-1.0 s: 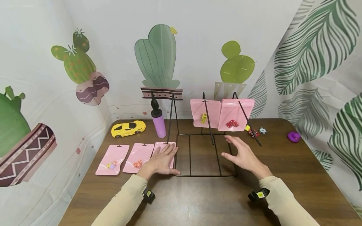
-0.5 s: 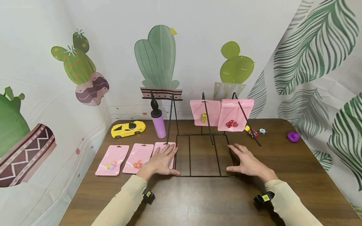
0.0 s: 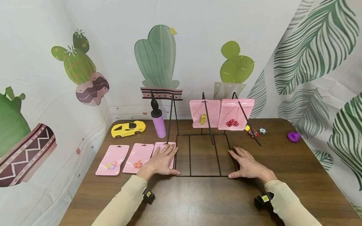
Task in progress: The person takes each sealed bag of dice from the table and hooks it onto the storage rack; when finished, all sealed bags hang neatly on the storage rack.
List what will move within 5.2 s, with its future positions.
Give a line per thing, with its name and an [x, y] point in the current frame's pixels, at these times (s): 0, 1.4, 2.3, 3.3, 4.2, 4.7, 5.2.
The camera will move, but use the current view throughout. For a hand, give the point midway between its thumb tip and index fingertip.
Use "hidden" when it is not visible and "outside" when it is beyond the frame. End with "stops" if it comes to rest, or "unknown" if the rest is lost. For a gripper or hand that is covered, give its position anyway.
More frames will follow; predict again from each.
pink bag of yellow dice: [163, 155] [164, 156] [164, 157] [166, 156] [197, 168] [206, 163] [206, 162]

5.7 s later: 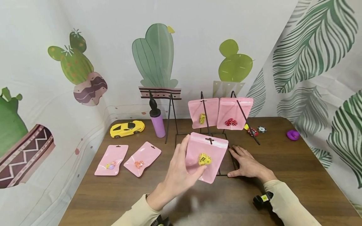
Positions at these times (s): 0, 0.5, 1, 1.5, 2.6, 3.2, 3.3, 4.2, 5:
pink bag of yellow dice: [205, 157] [203, 127] [202, 116] stops
left hand: [198, 152] [198, 124] [197, 113] [192, 120] [157, 146] [145, 152] stops

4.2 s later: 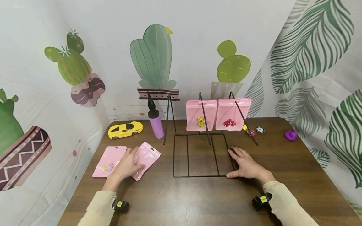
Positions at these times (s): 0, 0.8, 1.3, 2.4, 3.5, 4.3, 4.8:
pink bag of orange dice: [144, 161] [146, 161] [151, 162] [170, 171] [164, 161] [167, 152] [169, 131]
left hand: [141, 157] [143, 156] [149, 156] [163, 166] [156, 156] [161, 146] [164, 125]

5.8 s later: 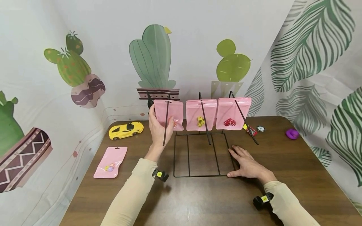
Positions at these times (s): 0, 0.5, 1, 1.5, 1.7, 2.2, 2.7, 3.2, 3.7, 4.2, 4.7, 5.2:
left hand: [164, 111] [161, 114] [153, 122] [133, 142] [124, 148] [108, 161] [108, 164] [106, 166] [107, 166] [107, 165] [107, 165] [108, 161]

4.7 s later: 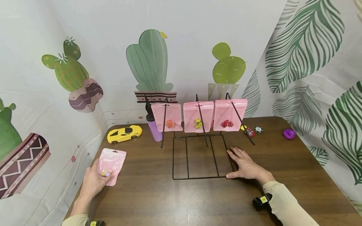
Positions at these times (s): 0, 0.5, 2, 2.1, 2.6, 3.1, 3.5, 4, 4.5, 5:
pink bag of multicolored dice: [111, 166] [111, 164] [156, 170] [157, 170] [163, 168] [162, 164] [162, 165] [161, 163] [162, 160] [165, 137]
left hand: [105, 168] [106, 165] [146, 173] [148, 173] [155, 171] [156, 167] [156, 168] [157, 167] [157, 162] [162, 138]

